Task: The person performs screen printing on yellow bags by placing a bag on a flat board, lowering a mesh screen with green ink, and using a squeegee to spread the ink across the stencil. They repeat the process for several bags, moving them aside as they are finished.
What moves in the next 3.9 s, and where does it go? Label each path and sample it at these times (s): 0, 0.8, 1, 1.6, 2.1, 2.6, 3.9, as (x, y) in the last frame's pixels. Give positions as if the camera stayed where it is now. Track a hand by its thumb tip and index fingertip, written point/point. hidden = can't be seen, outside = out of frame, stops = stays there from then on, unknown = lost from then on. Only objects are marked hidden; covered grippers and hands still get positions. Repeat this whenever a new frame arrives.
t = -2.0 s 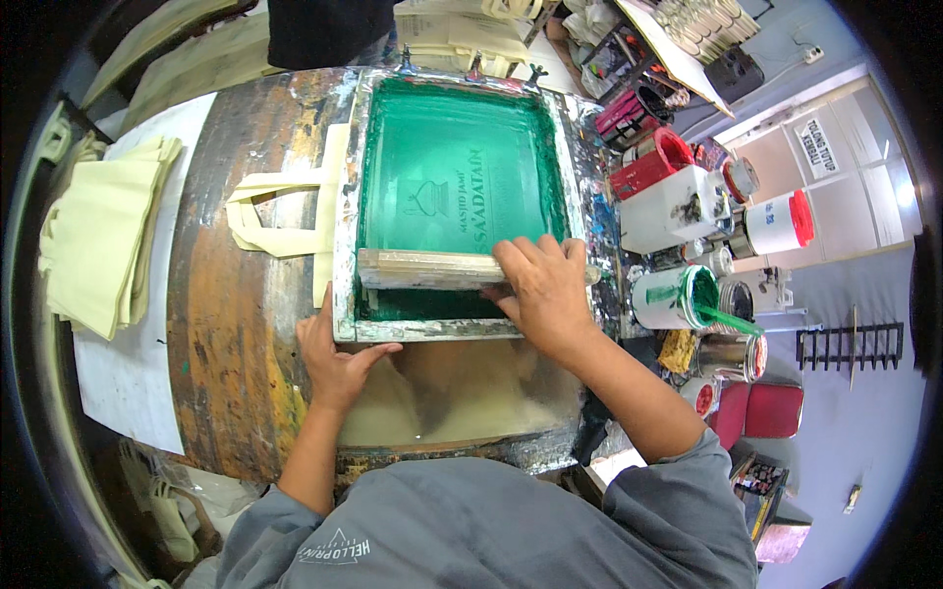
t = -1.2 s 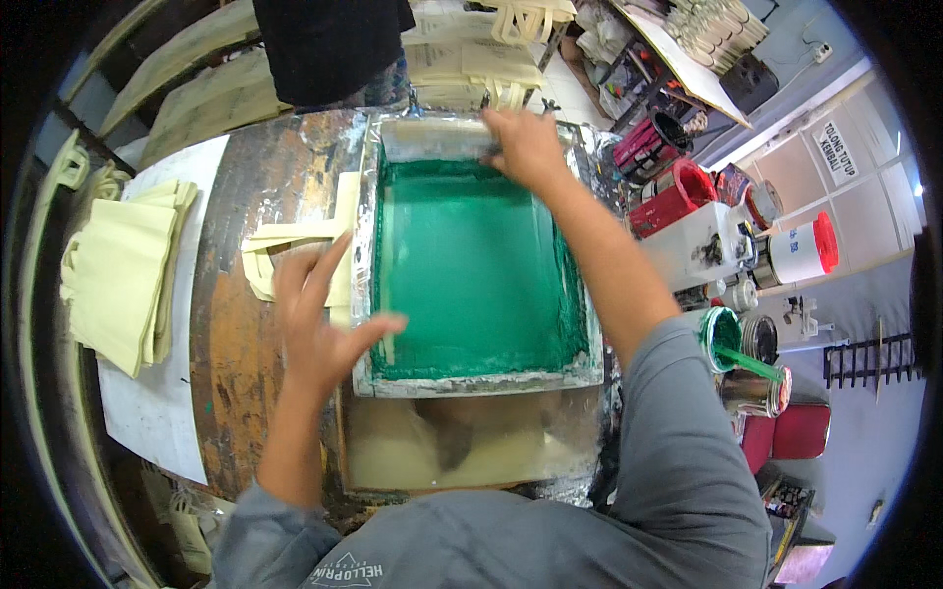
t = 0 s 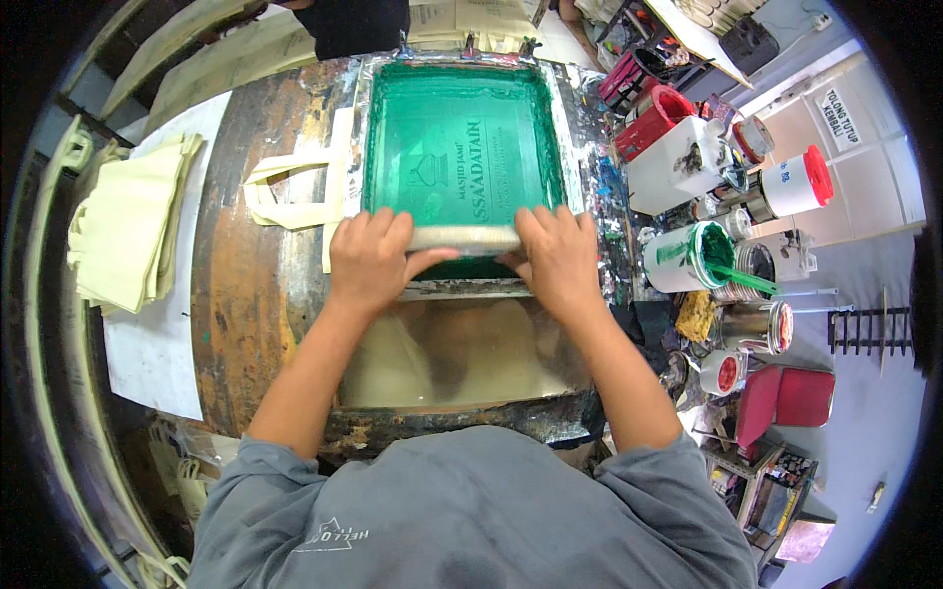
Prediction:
wooden squeegee: (463, 239) (450, 34) (463, 2) outside outside (462, 198) (452, 64)
printing screen frame with green mesh: (464, 169) (447, 112) (453, 83) (462, 19) (439, 60) (463, 158) (455, 161)
yellow tote bag: (339, 188) (339, 188) (440, 186) (254, 130) (254, 130) hidden hidden
yellow tote bag: hidden hidden hidden (452, 174) (321, 176) stops
left hand: (456, 253)/(403, 232) (358, 212)/(298, 189) (340, 226)/(316, 229) (439, 273)/(409, 202) (435, 210)/(378, 151) (403, 305)/(338, 246) (444, 116)/(400, 52)
right hand: (508, 256)/(521, 224) (533, 58)/(587, 25) (528, 11)/outside outside outside/(602, 13) (518, 230)/(532, 184) (494, 85)/(502, 53)

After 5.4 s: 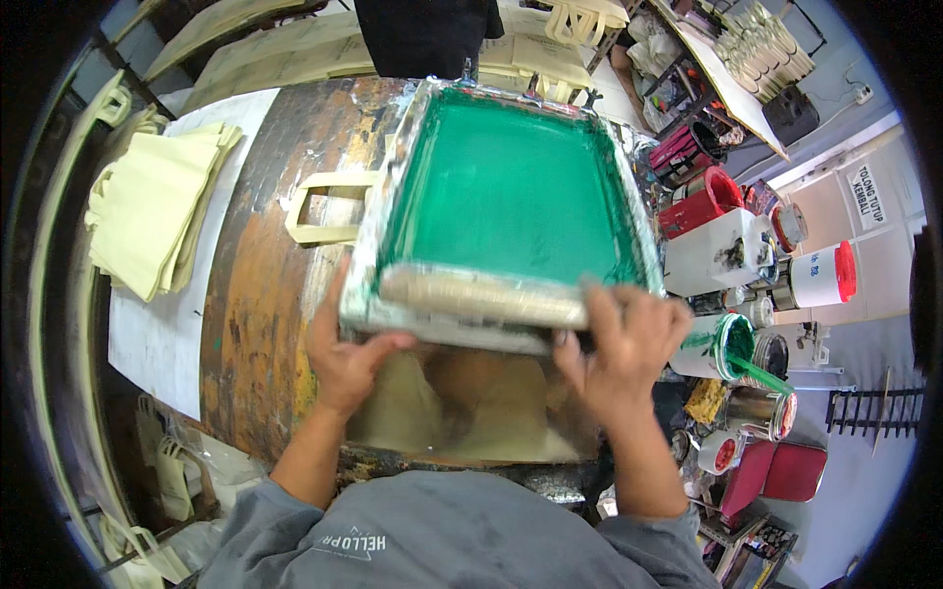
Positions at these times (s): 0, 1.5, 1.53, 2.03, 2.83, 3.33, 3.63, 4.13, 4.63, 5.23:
wooden squeegee: (498, 297) (603, 39) (604, 40) (602, 33) (610, 50) (619, 34) (604, 29) (575, 60) (552, 85) (564, 69)
printing screen frame with green mesh: (504, 206) (516, 96) (516, 97) (526, 98) (597, 124) (630, 115) (628, 119) (559, 96) (516, 164) (551, 134)
yellow tote bag: hidden (148, 201) (148, 201) (151, 196) (470, 216) (482, 231) (486, 231) (490, 235) (490, 248) (492, 235)
small bunch of yellow tote bags: hidden hidden hidden (163, 216) (467, 226) (481, 236) (485, 236) (490, 240) (490, 253) (492, 240)
left hand: (415, 338)/(348, 254) (195, 228)/(173, 220) (194, 230)/(173, 222) (142, 208)/(144, 208) (584, 240)/(574, 236) (494, 205)/(500, 134) (507, 210)/(511, 134) (520, 207)/(494, 126) (441, 297)/(427, 243) (471, 321)/(477, 302)
right hand: (559, 326)/(586, 282) (685, 71)/(706, 74) (684, 74)/(706, 76) (678, 72)/(706, 66) (647, 41)/(687, 86) (669, 21)/(697, 83) (653, 26)/(693, 92) (615, 2)/(671, 68) (611, 116)/(668, 111) (626, 56)/(687, 118)

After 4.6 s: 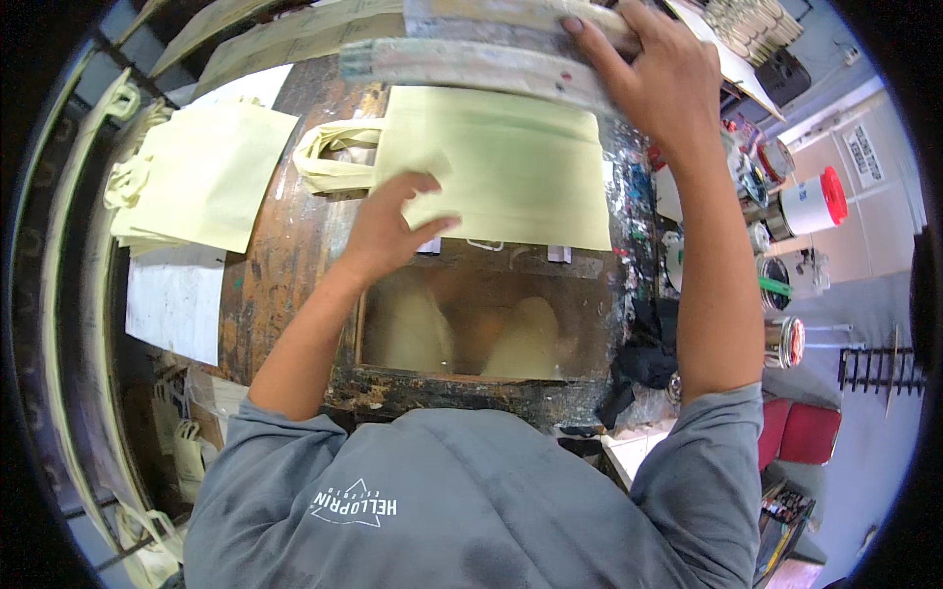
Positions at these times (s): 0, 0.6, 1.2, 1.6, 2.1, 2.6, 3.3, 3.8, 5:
wooden squeegee: (523, 18) (531, 6) outside outside (518, 201) (530, 103) (523, 223) (523, 218) (501, 94)
printing screen frame with green mesh: (501, 69) (522, 47) (521, 48) (532, 41) (510, 145) (504, 157) (508, 152) (503, 148) (506, 156)
yellow tote bag: (491, 165) (494, 169) (502, 170) (498, 174) (386, 154) stops
left hand: (449, 210)/(436, 165) (479, 246)/(484, 229) (540, 114)/(526, 91) (521, 113)/(502, 86) (442, 264)/(388, 197) (447, 274)/(389, 204) (439, 273)/(387, 208) (443, 273)/(389, 207) (442, 289)/(383, 217)
right hand: (567, 31)/(618, 30) outside/(632, 32) (562, 4)/(622, 15) outside/(622, 8) (560, 222)/(568, 189) (591, 155)/(603, 114) (569, 250)/(575, 221) (568, 239)/(569, 202) (535, 100)/(534, 67)

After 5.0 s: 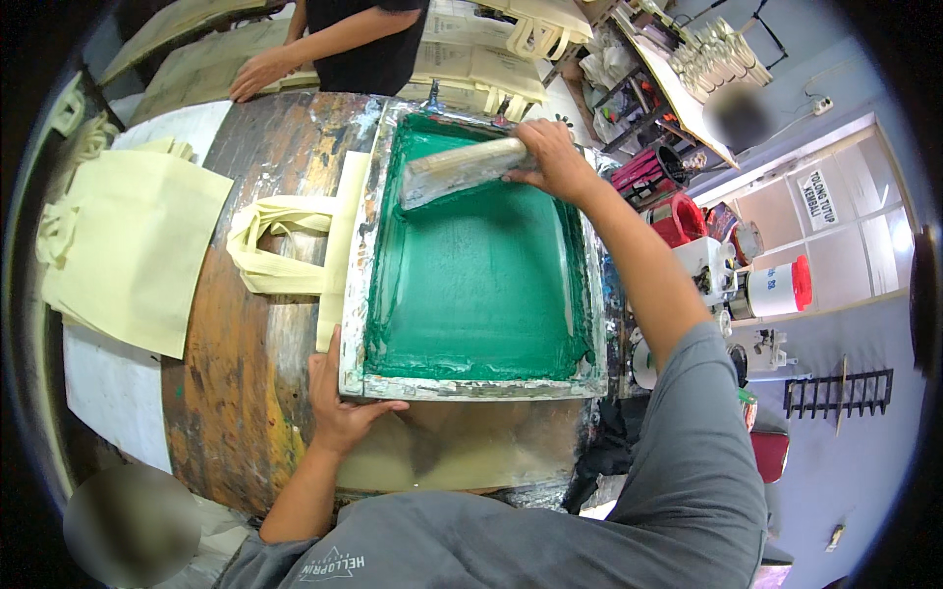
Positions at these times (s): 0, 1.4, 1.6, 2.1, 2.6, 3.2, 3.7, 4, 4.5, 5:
wooden squeegee: (471, 168) (492, 140) (499, 145) (561, 170) (544, 194) (478, 133) (453, 132) (466, 145) (486, 155) (487, 154)
left hand: (408, 410)/(336, 327) (414, 403)/(345, 319) (417, 399)/(351, 316) (421, 395)/(351, 313) (419, 396)/(351, 313) (410, 398)/(343, 318) (400, 404)/(332, 325) (390, 401)/(327, 328) (487, 166)/(453, 118) (485, 163)/(433, 139)
right hand: (509, 177)/(513, 138) (534, 176)/(536, 149) (536, 190)/(545, 162) (566, 202)/(587, 184) (549, 217)/(563, 201) (513, 165)/(508, 133) (479, 159)/(492, 129) (486, 179)/(497, 143) (497, 182)/(518, 144) (504, 184)/(530, 152)

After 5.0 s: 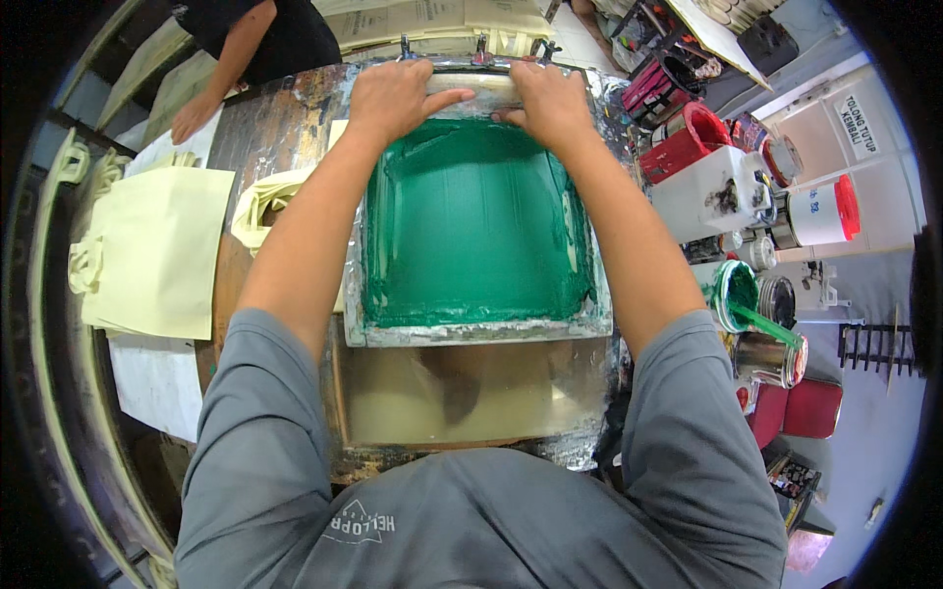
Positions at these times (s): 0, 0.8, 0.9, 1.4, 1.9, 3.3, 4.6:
wooden squeegee: (471, 91) (471, 270) (469, 288) (461, 283) outside outside (468, 145)
printing screen frame with green mesh: (474, 209) (474, 209) (474, 209) (470, 191) (449, 99) (483, 44) (472, 195)
yellow tote bag: (302, 199) (302, 199) (302, 199) (302, 199) (454, 205) hidden hidden
yellow tote bag: hidden hidden hidden hidden hidden (476, 238) (304, 209)
left hand: (468, 100)/(413, 88) (464, 303)/(415, 269) (448, 338)/(402, 281) (374, 330)/(315, 277) (342, 262)/(309, 256) (498, 303)/(469, 225) (416, 353)/(341, 287)
right hand: (499, 118)/(518, 81) (516, 289)/(529, 263) (525, 301)/(524, 271) (509, 309)/(549, 242) (531, 15)/(615, 0) outside (526, 168)/(526, 136)

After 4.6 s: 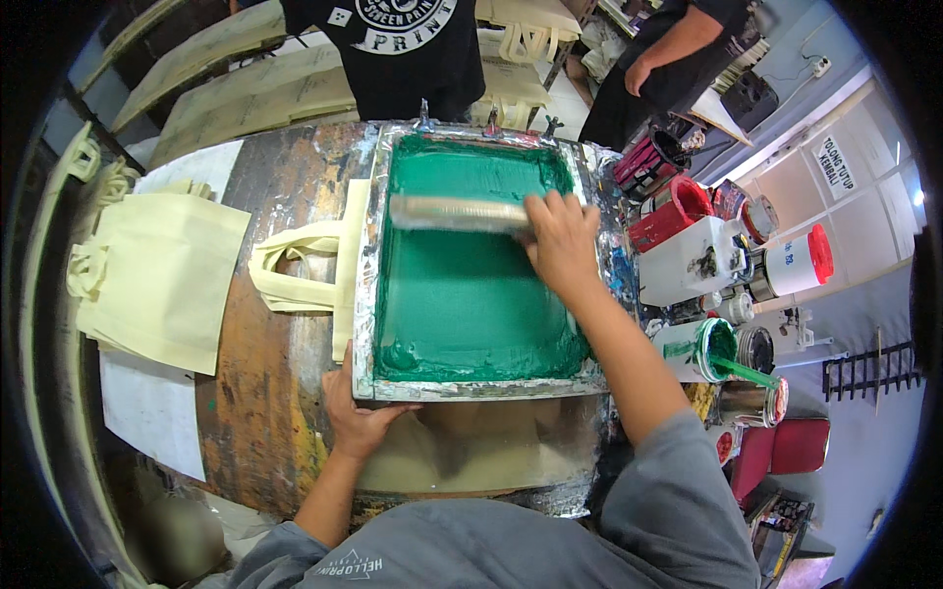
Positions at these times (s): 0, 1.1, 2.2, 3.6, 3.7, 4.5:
wooden squeegee: (476, 215) (476, 205) (488, 344) (502, 52) (506, 52) (541, 49)
printing screen frame with green mesh: (477, 262) (479, 269) (487, 249) (473, 138) (485, 135) (559, 138)
yellow tote bag: (349, 268) (349, 268) (349, 268) (206, 303) (209, 315) (116, 115)
small bunch of yellow tote bags: hidden hidden hidden (482, 300) (482, 300) (470, 274)
left hand: (419, 408)/(351, 340) (472, 212)/(424, 197) (378, 374)/(326, 319) (162, 262)/(122, 249) (195, 257)/(144, 229) (521, 402)/(511, 333)
right hand: (527, 239)/(529, 210) (517, 231)/(522, 194) (552, 356)/(567, 307) (598, 75)/(646, 90) (598, 71)/(647, 88) (614, 25)/(660, 81)

